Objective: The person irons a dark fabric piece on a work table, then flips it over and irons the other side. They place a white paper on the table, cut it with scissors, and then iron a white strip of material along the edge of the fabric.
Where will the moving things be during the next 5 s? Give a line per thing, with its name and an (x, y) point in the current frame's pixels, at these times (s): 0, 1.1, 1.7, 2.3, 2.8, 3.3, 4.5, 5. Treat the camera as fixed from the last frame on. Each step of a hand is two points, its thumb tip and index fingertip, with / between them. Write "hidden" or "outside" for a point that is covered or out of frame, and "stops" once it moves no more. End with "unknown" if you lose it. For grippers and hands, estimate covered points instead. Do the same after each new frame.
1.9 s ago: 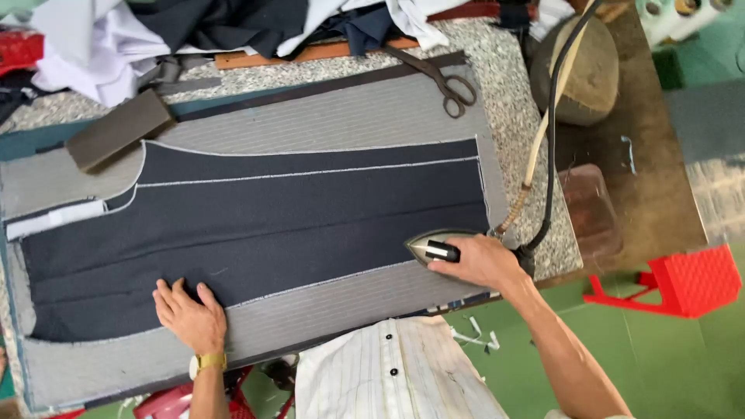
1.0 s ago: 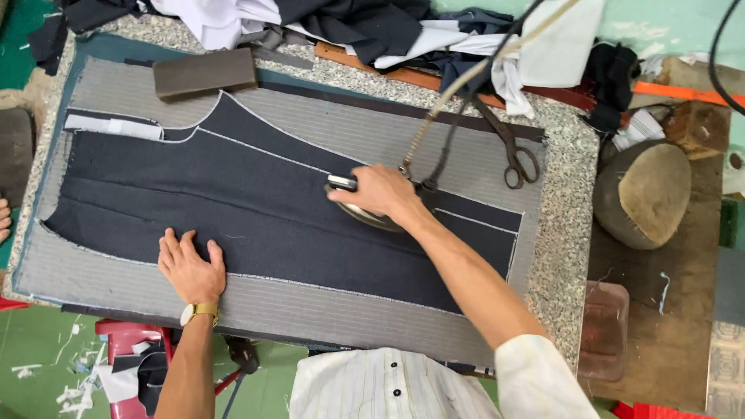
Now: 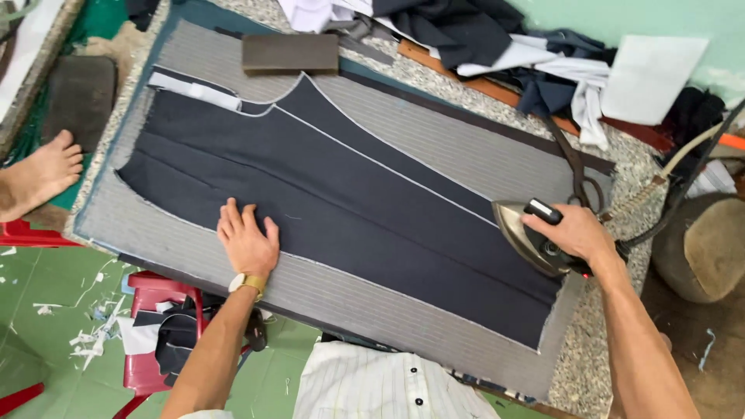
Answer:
steam iron with black handle: (541, 239) (290, 120) (464, 210) (645, 355) (685, 381) (669, 372) (656, 358) (656, 358)
left hand: (267, 220)/(251, 207) (267, 218)/(250, 204) (266, 218)/(252, 203) (265, 216)/(250, 203) (265, 214)/(250, 201) (255, 238)/(232, 226) (275, 80)/(274, 54) outside
right hand: (525, 218)/(553, 236) (249, 96)/(287, 108) (439, 184)/(466, 205) (638, 310)/(655, 349) (703, 339)/(679, 364) (687, 333)/(680, 376) (438, 218)/(477, 177) (439, 213)/(476, 176)

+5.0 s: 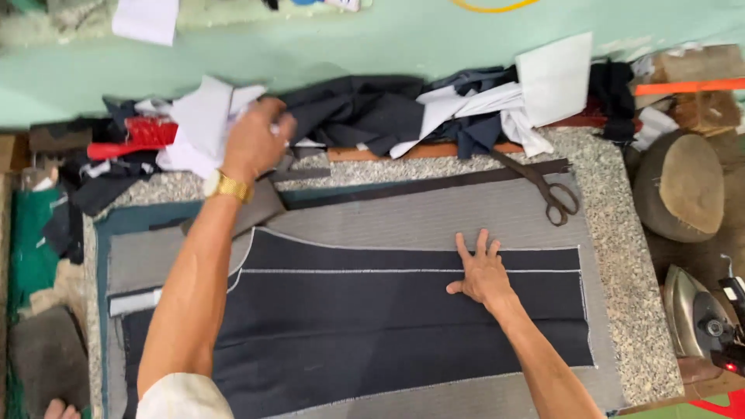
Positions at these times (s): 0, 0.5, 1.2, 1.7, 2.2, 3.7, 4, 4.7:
dark navy trouser fabric piece: (343, 326) (343, 326) (362, 321) (528, 413) outside (340, 325) (356, 297) (368, 322)
left hand: (289, 117)/(283, 107) (210, 365)/(215, 400) (217, 390)/(225, 400) outside outside (53, 398)/(65, 382) unknown
right hand: (447, 291)/(461, 237) (447, 286)/(459, 231) (446, 296)/(462, 247) outside outside (646, 291)/(620, 269) (641, 317)/(612, 302) (555, 326)/(553, 318)

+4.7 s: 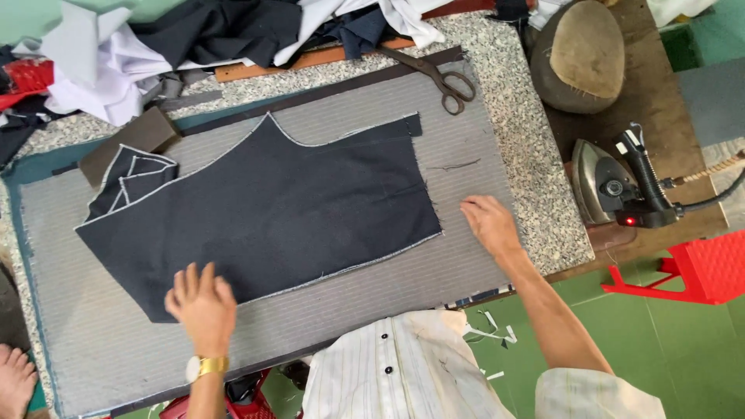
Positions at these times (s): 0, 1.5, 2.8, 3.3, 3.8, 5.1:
large tailor's scissors: (439, 78) (435, 73) (457, 248) (446, 232) (481, 137) (489, 109)
left hand: (218, 282)/(211, 266) (367, 234)/(353, 211) (364, 235)/(352, 212) (364, 236)/(352, 213) (364, 235)/(353, 212) (430, 235)/(421, 207)
right hand: (462, 212)/(462, 207) (456, 111)/(445, 95) (462, 274)/(461, 268) (443, 247)/(443, 260) (469, 174)/(478, 173) (618, 165)/(636, 147)

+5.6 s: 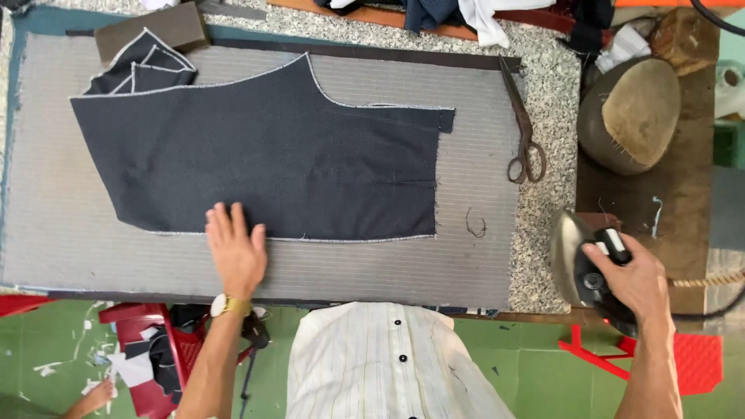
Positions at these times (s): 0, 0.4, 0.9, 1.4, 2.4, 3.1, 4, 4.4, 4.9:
steam iron with black handle: (594, 271) (440, 231) (322, 232) (435, 224) (340, 237) (558, 271) (620, 247) stops
left hand: (263, 227)/(239, 204) (245, 207)/(222, 184) (239, 207)/(215, 183) (240, 208)/(216, 183) (247, 201)/(243, 179) (260, 204)/(243, 178) (258, 204)/(242, 177) (256, 203)/(238, 176) (282, 124)/(279, 105)
right hand: (587, 247)/(609, 237) (402, 245)/(416, 227) (273, 261)/(285, 248) (399, 233)/(409, 221) (288, 266)/(304, 252) (548, 245)/(564, 259) (632, 203)/(666, 206) (461, 158)/(470, 145) (408, 127)/(418, 115)

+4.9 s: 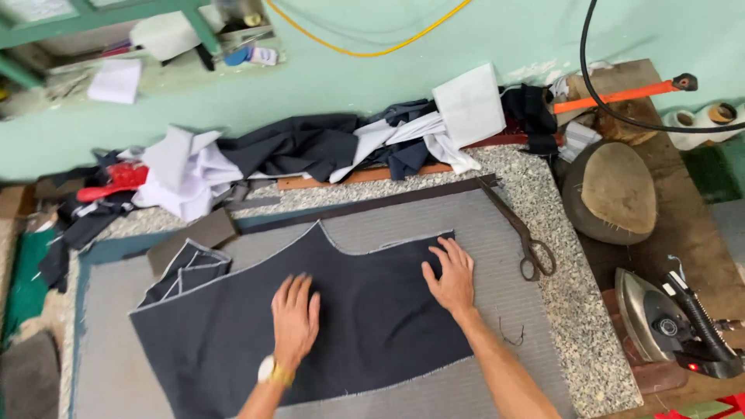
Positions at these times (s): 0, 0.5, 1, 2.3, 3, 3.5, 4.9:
folded white interfacing sheet: (170, 33) (170, 33) (170, 33) (168, 29) (454, 300) (525, 325) (543, 325)
white fabric scrap: (363, 144) (364, 138) (379, 124) (367, 148) stops
left hand: (317, 295)/(311, 277) (411, 119)/(405, 127) (368, 118)/(371, 116) (182, 58)/(169, 47) (437, 309)/(444, 301) (490, 362)/(486, 348) (463, 404)/(463, 395)
right hand: (425, 262)/(430, 248) (427, 263)/(431, 246) (429, 261)/(432, 245) (430, 260)/(431, 244) (483, 266)/(470, 256) (568, 349)/(561, 340) (505, 349)/(507, 347)

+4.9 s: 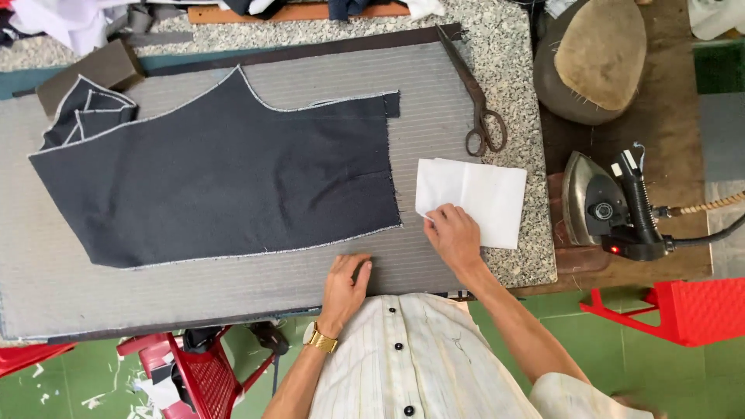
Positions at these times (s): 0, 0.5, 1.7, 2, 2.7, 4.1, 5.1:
large tailor's scissors: (477, 100) (477, 100) (477, 100) (478, 103) (501, 173) (468, 256) (470, 235)
folded white interfacing sheet: (471, 201) (394, 145) (374, 187) stops
left hand: (370, 263)/(372, 257) (385, 219)/(353, 177) (423, 195)/(420, 168) stops
right hand: (428, 222)/(430, 219) (406, 172)/(399, 163) (464, 187)/(468, 172) (482, 151)/(478, 135) (499, 213)/(505, 189) (462, 282)/(471, 268) (463, 259)/(467, 252)

